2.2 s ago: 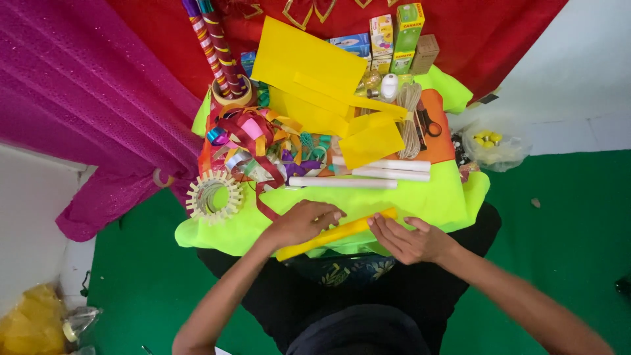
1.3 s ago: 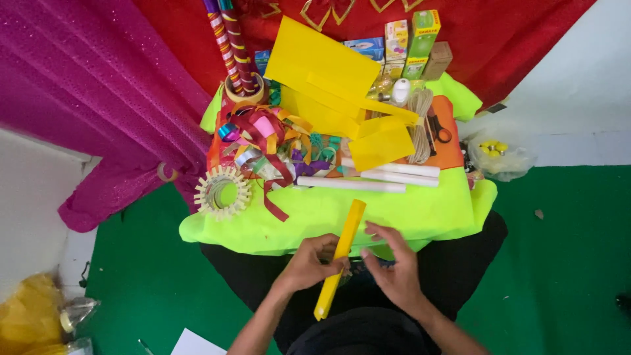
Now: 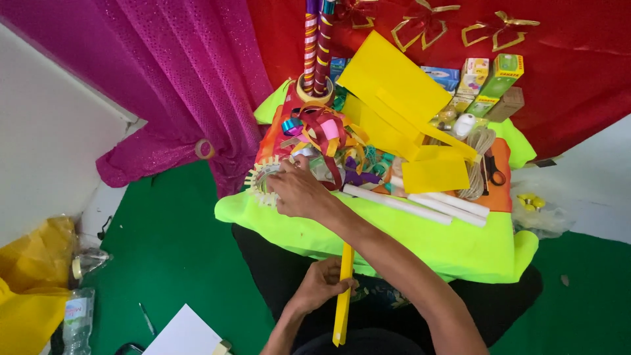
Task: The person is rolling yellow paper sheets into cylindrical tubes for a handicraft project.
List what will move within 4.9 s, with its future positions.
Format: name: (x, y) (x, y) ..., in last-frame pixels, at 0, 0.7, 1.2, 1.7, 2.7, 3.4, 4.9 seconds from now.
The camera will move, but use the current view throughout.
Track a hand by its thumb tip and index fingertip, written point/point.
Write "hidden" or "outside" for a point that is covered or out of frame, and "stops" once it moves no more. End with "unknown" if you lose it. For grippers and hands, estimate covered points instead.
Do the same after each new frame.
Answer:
rolled yellow paper tube: (344, 290) (340, 293) (293, 292) (303, 271) (314, 262) (314, 261) (291, 261)
tape roll with cut tape tabs: (270, 181) (307, 201) (340, 241) (361, 242) (358, 240) (356, 243) (337, 217)
left hand: (353, 281)/(354, 272) (350, 286)/(351, 277) (300, 289)/(303, 280) (306, 264)/(313, 252) (312, 251)/(319, 244) (312, 247)/(320, 243) (297, 256)/(302, 244)
right hand: (281, 197)/(273, 188) (314, 228)/(306, 207) (356, 237)/(350, 222) (389, 241)/(380, 234) (388, 236)/(390, 240) (375, 243)/(374, 236) (326, 202)/(313, 204)

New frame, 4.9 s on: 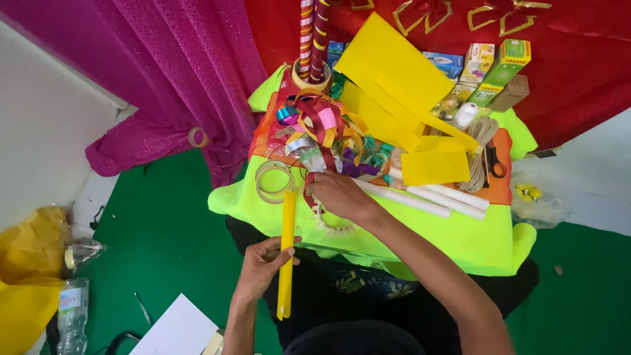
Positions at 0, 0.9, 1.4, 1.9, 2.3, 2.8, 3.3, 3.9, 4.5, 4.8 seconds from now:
rolled yellow paper tube: (287, 255) (292, 255) (293, 254) (297, 244) (295, 243) (319, 240) (322, 242) (323, 242) (325, 245) (324, 250)
left hand: (293, 250)/(298, 237) (299, 250)/(304, 239) (299, 248)/(305, 240) (300, 239)/(299, 232) (298, 239)/(296, 222) (328, 241)/(326, 231) (336, 245)/(334, 234) (336, 245)/(335, 233) (345, 253)/(338, 238) (345, 254)/(338, 240)
right hand: (322, 195)/(310, 197) (315, 191)/(316, 201) (329, 199)/(319, 197) (325, 202)/(326, 205) (328, 202)/(328, 204) (341, 250)/(338, 248) (342, 248)/(340, 241) (340, 246)/(340, 244) (347, 249)/(347, 247) (346, 248)/(345, 248)

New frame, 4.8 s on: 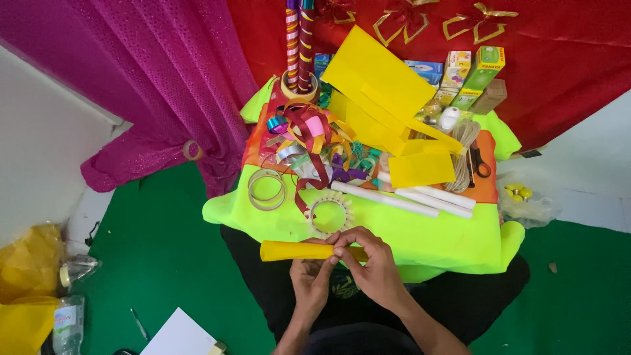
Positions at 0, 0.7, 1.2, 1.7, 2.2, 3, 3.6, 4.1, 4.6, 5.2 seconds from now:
rolled yellow paper tube: (314, 251) (325, 251) (324, 255) (332, 251) (343, 248) (351, 269) (319, 238) (317, 237) (306, 246) (324, 248)
left hand: (335, 255)/(328, 242) (344, 257)/(338, 245) (340, 259)/(335, 245) (349, 260)/(345, 242) (361, 263)/(355, 232) (366, 272)/(366, 254) (309, 227)/(319, 222) (300, 221)/(309, 219) (299, 240)/(305, 238) (328, 242)/(330, 236)
right hand: (336, 249)/(335, 248) (344, 240)/(353, 235) (348, 270)/(342, 255) (347, 268)/(355, 242) (360, 279)/(363, 269) (364, 287)/(369, 250) (391, 260)/(381, 240) (367, 275)/(355, 261) (361, 279)/(362, 257) (378, 265)/(380, 257)

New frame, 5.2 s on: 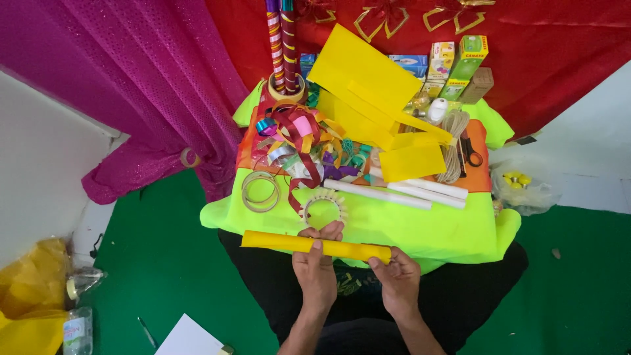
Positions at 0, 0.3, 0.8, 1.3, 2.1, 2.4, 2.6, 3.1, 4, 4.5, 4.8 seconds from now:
rolled yellow paper tube: (317, 247) (323, 251) (359, 252) (368, 273) (371, 270) (371, 278) (375, 279) (380, 283) (378, 281) (381, 285) (372, 278)
left hand: (319, 240)/(320, 235) (318, 238)/(321, 229) (349, 296)/(343, 287) (373, 286)/(377, 285) (379, 290)/(378, 273) (379, 292)/(371, 281) (381, 294)/(371, 282) (387, 297)/(381, 286) (385, 292)/(375, 280) (387, 298)/(377, 287) (380, 288)/(371, 280)
right hand: (372, 261)/(373, 253) (370, 268)/(393, 262) (397, 253)/(421, 240) (385, 262)/(392, 254) (387, 275)/(388, 262) (391, 282)/(387, 271) (395, 285)/(390, 273) (405, 287)/(398, 276) (400, 280)/(391, 260) (406, 281)/(397, 274) (391, 278)/(387, 265)

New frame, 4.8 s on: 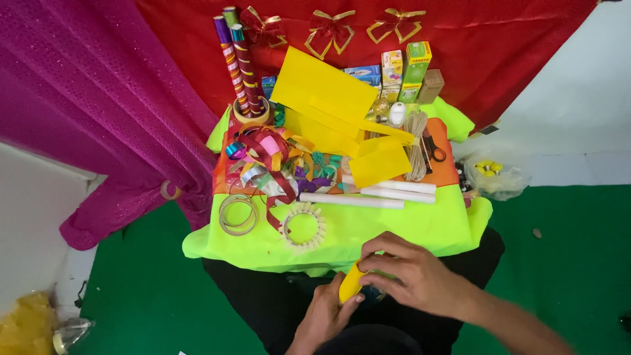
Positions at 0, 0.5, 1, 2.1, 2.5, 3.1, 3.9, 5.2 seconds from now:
rolled yellow paper tube: (351, 285) (351, 281) (352, 287) (354, 290) (354, 288) (352, 282) (349, 309) (351, 310)
left hand: (362, 294)/(355, 287) (359, 290)/(349, 277) (363, 295)/(351, 284) (366, 299)/(357, 292) (366, 297)/(358, 289) (366, 291)/(362, 281) (349, 313)/(348, 327) (347, 310)/(349, 329)
right hand: (363, 283)/(359, 270) (363, 283)/(359, 271) (365, 287)/(362, 276) (366, 289)/(366, 283) (365, 288)/(363, 279) (363, 274)/(362, 265) (371, 285)/(366, 278) (372, 288)/(369, 277)

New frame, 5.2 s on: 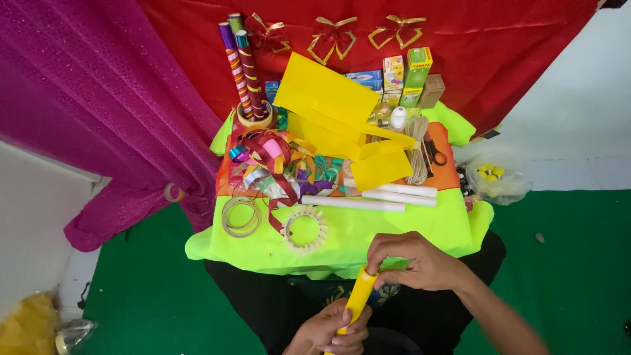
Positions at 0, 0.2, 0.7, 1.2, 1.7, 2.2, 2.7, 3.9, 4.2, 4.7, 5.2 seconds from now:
rolled yellow paper tube: (352, 310) (352, 309) (354, 307) (353, 305) (344, 293) (336, 254) (372, 256) (359, 286) (360, 281) (358, 281) (355, 281)
left hand: (348, 310)/(350, 329) (348, 311)/(350, 330) (347, 313)/(349, 331) (343, 310)/(347, 331) (331, 274)/(348, 296) (302, 241)/(326, 241) (346, 305)/(348, 299) (359, 286)/(377, 269) (362, 291)/(374, 273) (365, 290)/(361, 283) (360, 292)/(356, 281)
right hand: (373, 288)/(370, 277) (373, 287)/(374, 276) (373, 288)/(373, 272) (374, 292)/(367, 279) (371, 255)/(366, 221) (352, 271)/(356, 256) (383, 257)/(388, 235) (367, 281)/(357, 259) (368, 284)/(360, 259) (369, 290)/(371, 284) (359, 295)/(363, 281)

